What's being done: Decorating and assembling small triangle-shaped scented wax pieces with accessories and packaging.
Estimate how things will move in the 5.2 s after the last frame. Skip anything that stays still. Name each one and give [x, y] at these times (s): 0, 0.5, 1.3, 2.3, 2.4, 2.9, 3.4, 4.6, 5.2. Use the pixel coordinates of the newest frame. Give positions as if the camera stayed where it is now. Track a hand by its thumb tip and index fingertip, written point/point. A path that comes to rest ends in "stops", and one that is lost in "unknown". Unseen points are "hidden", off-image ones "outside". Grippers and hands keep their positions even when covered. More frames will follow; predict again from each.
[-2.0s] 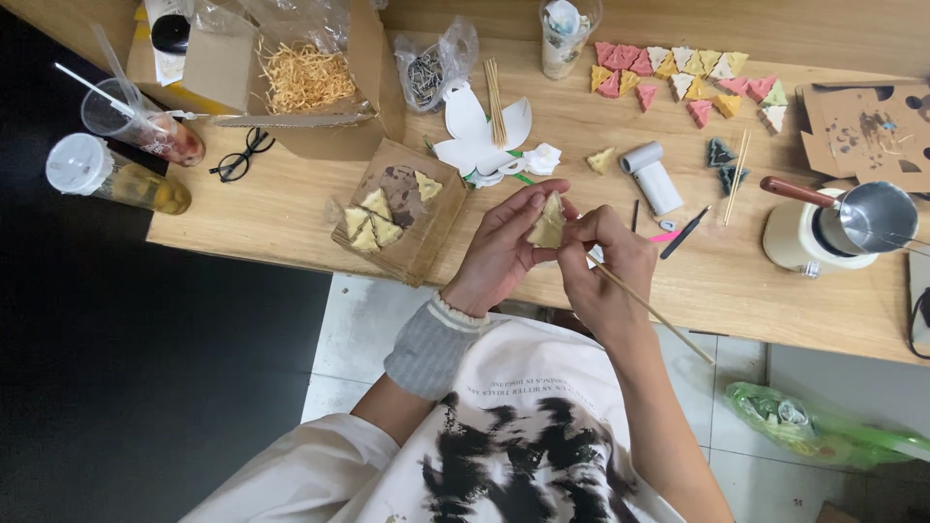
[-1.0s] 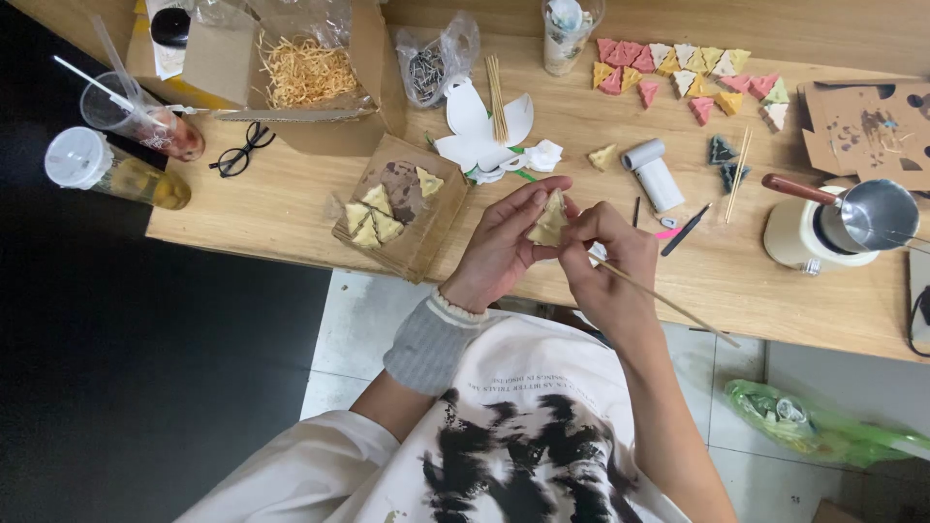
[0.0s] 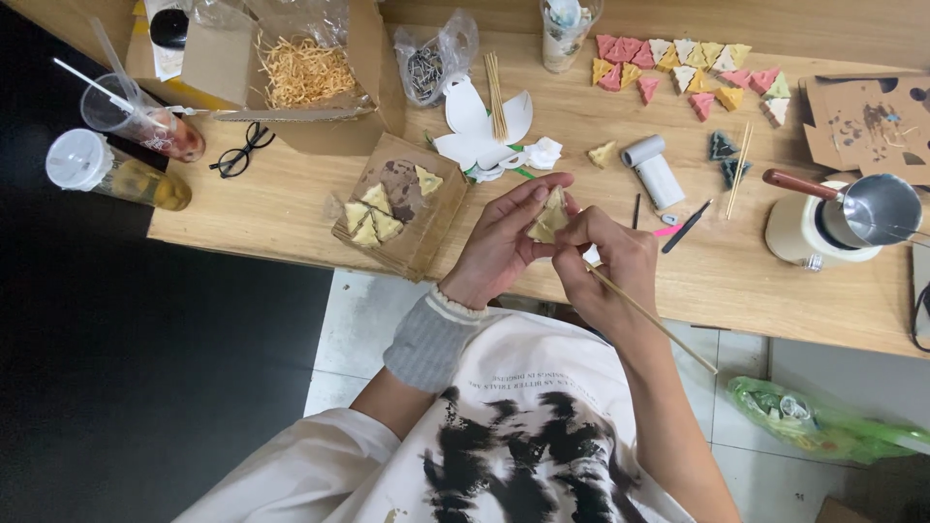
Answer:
long wooden skewer: [639, 308] [643, 310] [672, 278] [687, 259] [685, 259] [687, 252] [693, 250] [667, 245] [675, 247]
left hand: [539, 188]/[570, 179] [539, 188]/[570, 179] [543, 197]/[575, 187] [549, 198]/[582, 189] [553, 200]/[585, 192] [554, 200]/[585, 191] [554, 200]/[584, 192] [536, 187]/[564, 189] [534, 188]/[564, 192]
right hand: [571, 243]/[572, 244] [564, 251]/[567, 252] [568, 252]/[569, 255] [579, 247]/[584, 255] [577, 248]/[580, 255] [583, 249]/[587, 258] [587, 239]/[587, 245] [597, 218]/[595, 226] [597, 219]/[599, 227]

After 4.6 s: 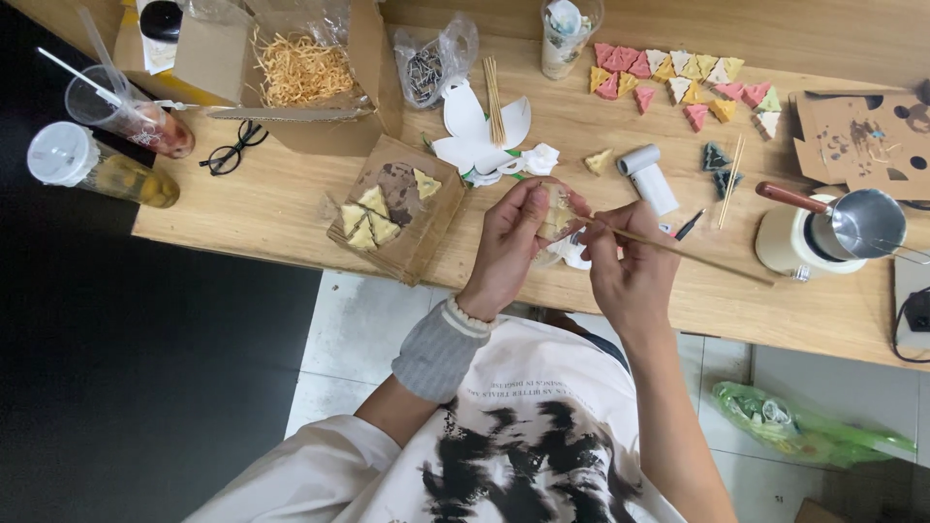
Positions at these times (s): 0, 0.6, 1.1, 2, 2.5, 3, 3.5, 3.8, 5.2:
long wooden skewer: [670, 250] [677, 251] [675, 252] [680, 243] [688, 249] [689, 256] [704, 250] [699, 251] [651, 287]
right hand: [600, 221]/[598, 229] [600, 223]/[602, 231] [596, 224]/[594, 227] [596, 220]/[593, 224] [598, 221]/[597, 226] [598, 228]/[594, 232] [607, 226]/[606, 235] [602, 228]/[601, 235] [583, 240]/[586, 250]

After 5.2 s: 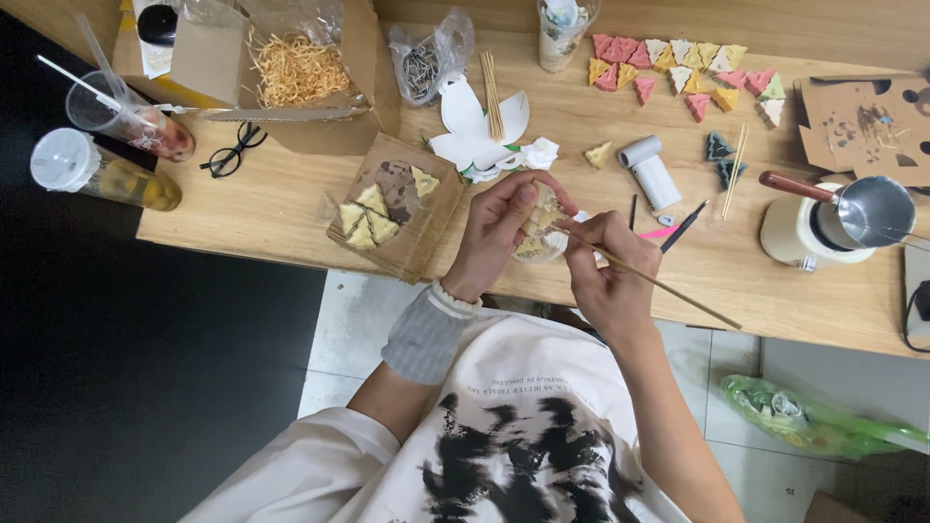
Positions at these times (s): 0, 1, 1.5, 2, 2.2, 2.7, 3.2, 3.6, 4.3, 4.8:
pale yellow triangle wax piece: [543, 212] [542, 211] [539, 213] [528, 209] [531, 221] [530, 235] [530, 230] [535, 242] [542, 235] [543, 231]
long wooden skewer: [647, 278] [609, 291] [631, 292] [670, 230] [637, 209] [761, 173] [760, 231] stops
flat shiny metal tool: hidden hidden hidden [588, 240] [588, 240] [588, 240] [588, 240] [612, 245] [599, 225] [625, 223]
left hand: [531, 186]/[560, 190] [529, 186]/[562, 198] [524, 185]/[555, 193] [520, 185]/[540, 186] [537, 216]/[557, 212] [538, 218]/[548, 221] [518, 211]/[540, 216] [541, 255]/[538, 223] [552, 248]/[548, 185] [554, 249]/[546, 179]
right hand: [580, 232]/[583, 242] [580, 236]/[582, 244] [569, 241]/[570, 251] [599, 217]/[603, 222] [578, 214]/[576, 218] [711, 212]/[687, 238] [628, 266]/[636, 243] [618, 261]/[621, 260] [631, 242]/[620, 248] [637, 242]/[648, 260]

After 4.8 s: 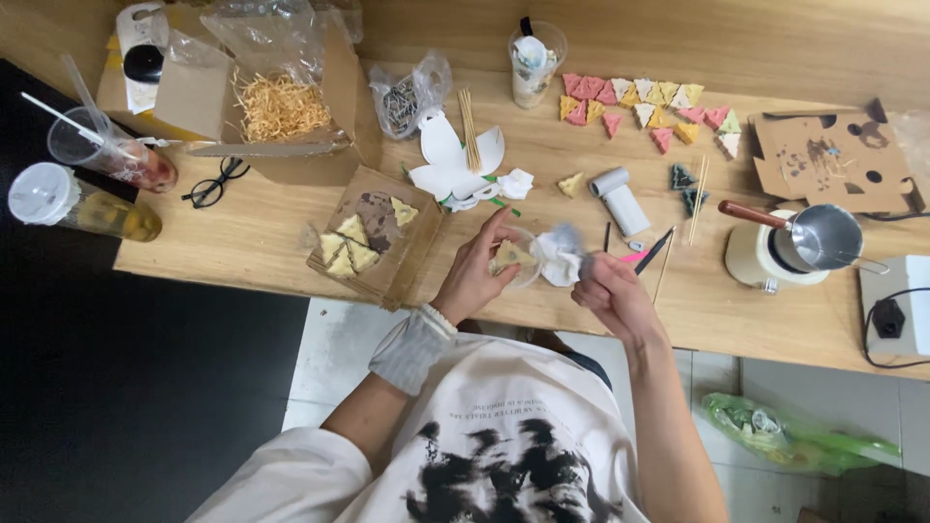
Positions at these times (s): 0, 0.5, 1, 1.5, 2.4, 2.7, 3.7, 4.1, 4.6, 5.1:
pale yellow triangle wax piece: [506, 256] [505, 259] [503, 265] [506, 255] [510, 252] [509, 246] [515, 247] [498, 242] [486, 227] [480, 239]
flat shiny metal tool: [573, 248] [550, 260] [537, 255] [539, 253] [634, 227] [618, 220] [620, 203] [588, 223] [646, 290] [658, 280]
left hand: [517, 272]/[507, 206] [518, 274]/[505, 209] [521, 274]/[508, 203] [518, 273]/[501, 211] [518, 268]/[504, 215] [519, 266]/[505, 214] [523, 262]/[506, 213] [517, 253]/[502, 209] [468, 218]/[495, 222] [459, 237]/[475, 229]
right hand: [594, 264]/[605, 281] [590, 258]/[573, 257] [574, 240]/[576, 248] [572, 246]/[579, 260] [619, 243]/[615, 262] [599, 235]/[608, 264] [603, 233]/[599, 253] [620, 237]/[614, 252] [662, 310]/[653, 322] [666, 300]/[692, 297]

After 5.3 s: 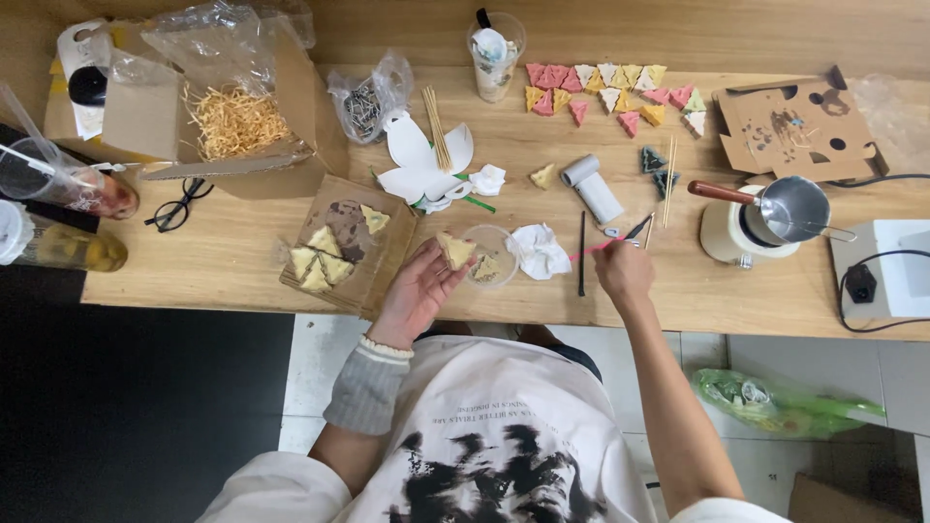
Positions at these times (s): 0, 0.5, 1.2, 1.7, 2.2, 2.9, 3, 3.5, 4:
pale yellow triangle wax piece: [456, 250] [457, 246] [477, 245] [479, 245] [487, 246] [493, 251] [485, 252] [477, 250] [475, 254]
thin black brush: [581, 254] [591, 236] [529, 270] [538, 268] [543, 269] [539, 276] [556, 270] [535, 264] [535, 265]
left hand: [432, 247]/[446, 241] [430, 231]/[455, 230] [455, 228]/[480, 221] [462, 239]/[478, 221] [481, 253]/[491, 227] [495, 258]/[504, 242] [479, 239]/[495, 236] [462, 224]/[482, 234] [476, 230]/[485, 239]
right hand: [597, 253]/[605, 256] [596, 238]/[593, 236] [535, 271]/[533, 271] [550, 268]/[546, 268] [545, 272]/[539, 270] [542, 275]/[538, 274] [562, 273]/[556, 273] [539, 265]/[538, 263] [537, 267]/[534, 264]

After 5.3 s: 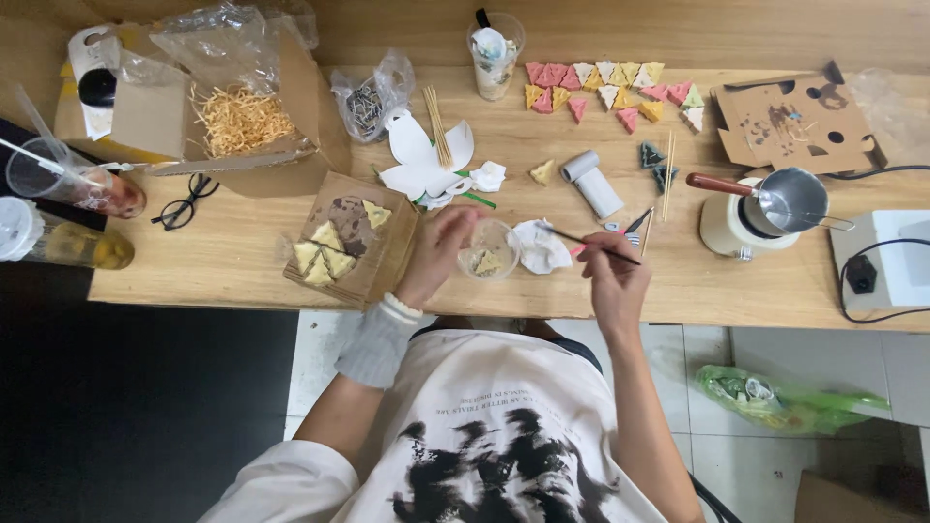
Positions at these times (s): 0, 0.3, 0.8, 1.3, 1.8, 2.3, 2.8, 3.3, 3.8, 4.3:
pale yellow triangle wax piece: [468, 232] [477, 238] [494, 236] [497, 239] [523, 242] [508, 235] [492, 238] [486, 224] [482, 229] [481, 231]
left hand: [479, 221]/[487, 221] [450, 216]/[480, 221] [480, 227]/[486, 228] [488, 247]/[498, 236] [510, 239]/[514, 231] [500, 236]/[507, 229] [487, 238]/[494, 233] [477, 228]/[477, 215] [465, 212]/[477, 224] [462, 213]/[476, 220]
right hand: [593, 250]/[585, 242] [581, 270]/[593, 237] [503, 241]/[500, 222] [508, 241]/[504, 228] [538, 235]/[534, 221] [519, 229]/[514, 222] [500, 226]/[498, 221] [505, 229]/[498, 215] [491, 239]/[487, 212] [497, 238]/[489, 215]

